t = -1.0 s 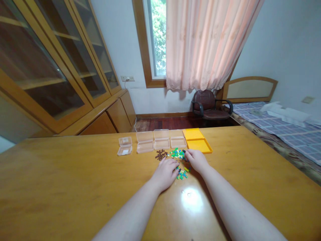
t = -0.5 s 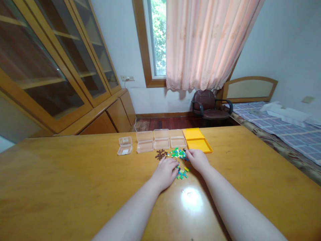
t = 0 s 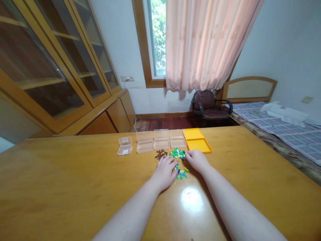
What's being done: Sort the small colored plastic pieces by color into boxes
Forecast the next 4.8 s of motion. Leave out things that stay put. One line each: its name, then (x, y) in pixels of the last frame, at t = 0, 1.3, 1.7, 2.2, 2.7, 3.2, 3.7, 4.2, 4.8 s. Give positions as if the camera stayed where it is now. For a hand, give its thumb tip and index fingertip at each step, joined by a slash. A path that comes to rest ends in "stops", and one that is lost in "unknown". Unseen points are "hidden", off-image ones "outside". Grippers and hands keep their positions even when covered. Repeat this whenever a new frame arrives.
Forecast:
pile of small green, blue and yellow plastic pieces: (180, 161) (178, 164) (178, 164) (178, 166) (176, 169) (178, 169) stops
left hand: (178, 170)/(180, 164) (172, 164)/(170, 155) (173, 165)/(170, 153) (171, 162)/(170, 153) (157, 152)/(159, 147) (173, 173)/(169, 165) (170, 173)/(163, 163) (174, 174)/(171, 170) (173, 165)/(176, 162)
right hand: (184, 153)/(187, 162) (182, 154)/(183, 161) (181, 153)/(183, 159) (179, 157)/(176, 152) (175, 163)/(173, 153) (174, 165)/(171, 155) (173, 166)/(169, 155) (172, 165)/(170, 155) (177, 158)/(176, 152)

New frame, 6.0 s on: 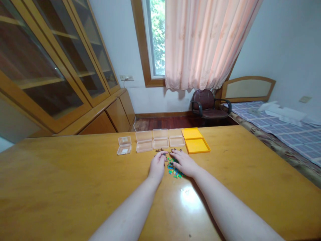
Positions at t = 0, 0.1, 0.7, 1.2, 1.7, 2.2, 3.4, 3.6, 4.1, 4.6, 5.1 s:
pile of small green, blue and yellow plastic pieces: (175, 169) (174, 170) (173, 172) (172, 174) (175, 179) (181, 177) (198, 174) stops
left hand: (163, 156)/(167, 153) (163, 155)/(166, 153) (158, 151)/(163, 152) (159, 151)/(165, 153) (163, 153)/(167, 154) (179, 171)/(179, 158) (191, 158)/(192, 153) (188, 159)/(191, 155) (183, 163)/(191, 161) (185, 167)/(191, 168) (186, 164)/(192, 162)
right hand: (172, 164)/(170, 154) (172, 166)/(169, 156) (171, 172)/(166, 163) (169, 179)/(164, 169) (172, 174)/(168, 174) (187, 149)/(184, 157) (203, 157)/(200, 158) (203, 164)/(197, 160) (203, 166)/(197, 161) (202, 163)/(198, 164) (200, 162)/(194, 158)

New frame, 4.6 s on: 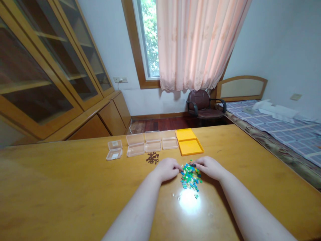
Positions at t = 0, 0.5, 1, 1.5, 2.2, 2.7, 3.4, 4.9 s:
left hand: (177, 170)/(184, 171) (178, 167)/(184, 165) (177, 165)/(182, 161) (178, 166)/(182, 162) (182, 169)/(186, 167) (182, 168)/(186, 165) (185, 170)/(182, 175) (185, 171)/(190, 168)
right hand: (194, 165)/(191, 167) (192, 164)/(187, 161) (191, 164)/(187, 163) (190, 163)/(191, 169) (192, 159)/(189, 161) (191, 160)/(194, 168) (192, 158)/(193, 166) (192, 159)/(192, 167)

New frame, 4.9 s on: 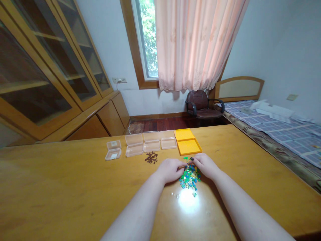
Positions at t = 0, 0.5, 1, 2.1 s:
right hand: (191, 158)/(190, 166) (191, 158)/(191, 166) (193, 158)/(192, 166) (189, 166)/(192, 173)

